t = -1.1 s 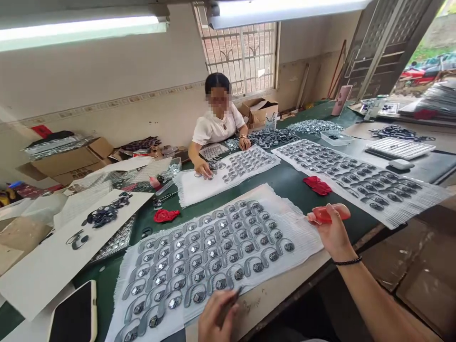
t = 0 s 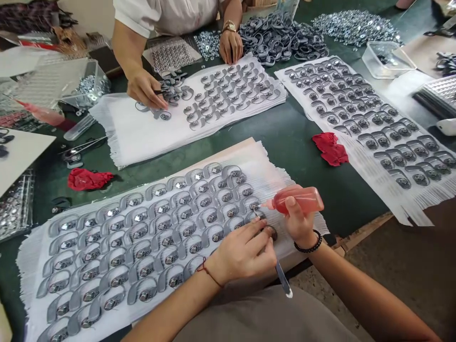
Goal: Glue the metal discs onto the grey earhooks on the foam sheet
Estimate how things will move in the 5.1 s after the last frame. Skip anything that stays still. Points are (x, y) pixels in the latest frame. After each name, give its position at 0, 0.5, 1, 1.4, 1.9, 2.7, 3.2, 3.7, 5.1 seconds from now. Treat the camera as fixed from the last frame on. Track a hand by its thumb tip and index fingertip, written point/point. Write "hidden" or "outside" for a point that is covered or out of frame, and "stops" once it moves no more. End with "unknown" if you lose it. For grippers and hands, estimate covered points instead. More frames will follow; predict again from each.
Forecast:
red translucent glue bottle: (296, 201) (287, 206) (284, 210) (284, 210) (285, 209) (289, 211) (286, 209) (291, 211) (292, 214)
metal tweezers: (277, 263) (276, 256) (277, 256) (278, 256) (279, 256) (279, 255) (279, 255) (252, 226) (242, 203)
left hand: (268, 240)/(270, 248) (267, 238)/(267, 244) (267, 236)/(268, 244) (269, 237)/(268, 245) (269, 236)/(269, 241) (270, 236)/(270, 239) (270, 235)/(270, 240) (252, 218)/(262, 221) (251, 204)/(250, 204)
right hand: (288, 198)/(278, 204) (274, 205)/(265, 207) (267, 208)/(263, 208) (266, 208)/(264, 208) (266, 207)/(266, 206) (269, 206)/(271, 205) (267, 206)/(267, 205) (270, 207)/(270, 205) (270, 211)/(270, 209)

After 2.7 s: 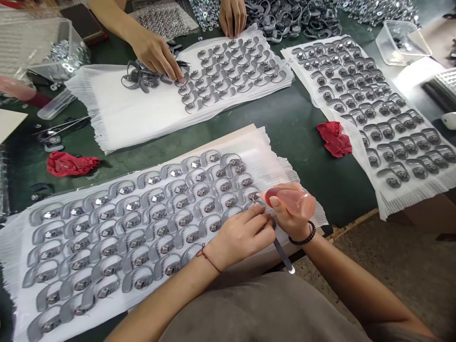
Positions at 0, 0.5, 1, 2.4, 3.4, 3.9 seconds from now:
red translucent glue bottle: (290, 201) (287, 200) (291, 202) (293, 205) (289, 210) (291, 211)
metal tweezers: (278, 245) (277, 245) (251, 217) (241, 193) stops
left hand: (269, 226)/(268, 229) (269, 226)/(268, 230) (251, 208)/(262, 212) (250, 194)/(250, 194) stops
right hand: (269, 197)/(271, 195) (267, 196)/(267, 196) (270, 198)/(270, 196) (270, 202)/(270, 199) (265, 205)/(271, 203) (266, 206)/(273, 202)

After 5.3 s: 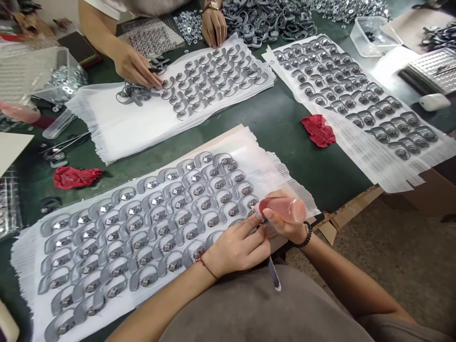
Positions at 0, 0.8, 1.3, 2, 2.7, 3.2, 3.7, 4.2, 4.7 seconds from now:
metal tweezers: (269, 258) (270, 257) (270, 257) (267, 252) (242, 224) (237, 218) (237, 218) (235, 215) (234, 214)
left hand: (265, 240)/(265, 245) (265, 239)/(265, 242) (265, 238)/(265, 240) (262, 234)/(266, 235) (245, 217)/(255, 220) (244, 214)/(249, 216) (247, 213)/(251, 216) (246, 213)/(249, 214) (246, 212)/(248, 212)

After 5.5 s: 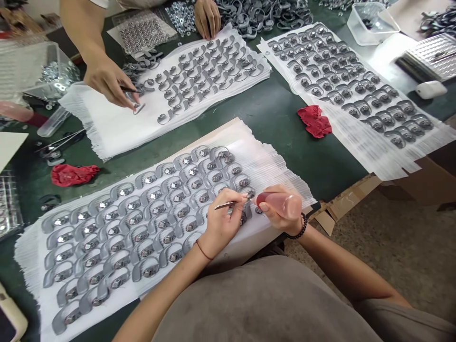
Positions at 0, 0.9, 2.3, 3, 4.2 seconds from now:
red translucent glue bottle: (280, 203) (281, 204) (325, 207) (299, 216) (293, 215)
metal tweezers: (231, 203) (231, 204) (269, 275) (272, 266) (268, 264)
left hand: (243, 202)/(244, 202) (243, 202)/(244, 203) (272, 251)/(274, 257) (271, 246)/(272, 251) (270, 247)/(271, 249)
right hand: (260, 204)/(262, 200) (261, 201)/(264, 200) (328, 206)/(301, 199) (285, 218)/(279, 211) (277, 215)/(277, 207)

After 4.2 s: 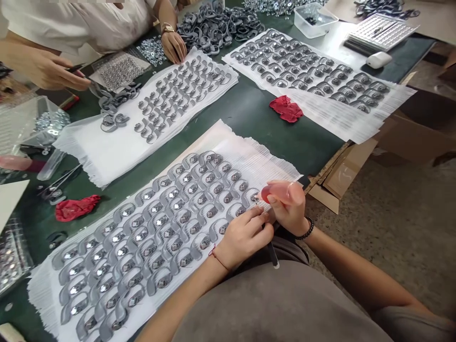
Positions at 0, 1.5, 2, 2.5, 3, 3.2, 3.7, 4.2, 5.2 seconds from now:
red translucent glue bottle: (282, 194) (288, 195) (289, 197) (289, 198) (289, 199) (292, 200) (284, 204) (285, 204) (286, 212)
metal tweezers: (270, 244) (264, 239) (240, 219) (237, 213) (236, 207) (236, 203) (238, 198) (238, 199) (241, 201)
left hand: (269, 228)/(270, 230) (263, 224)/(268, 226) (251, 212)/(257, 215) (250, 208)/(253, 211) (250, 204)/(252, 208) (251, 201)/(250, 204) stops
right hand: (268, 197)/(268, 191) (273, 196)/(272, 192) (273, 198)/(272, 194) (273, 199)/(271, 196) (273, 200)/(272, 196) (275, 203)/(270, 199) (267, 208)/(270, 197) (267, 205)/(269, 200) (266, 210)/(271, 201)

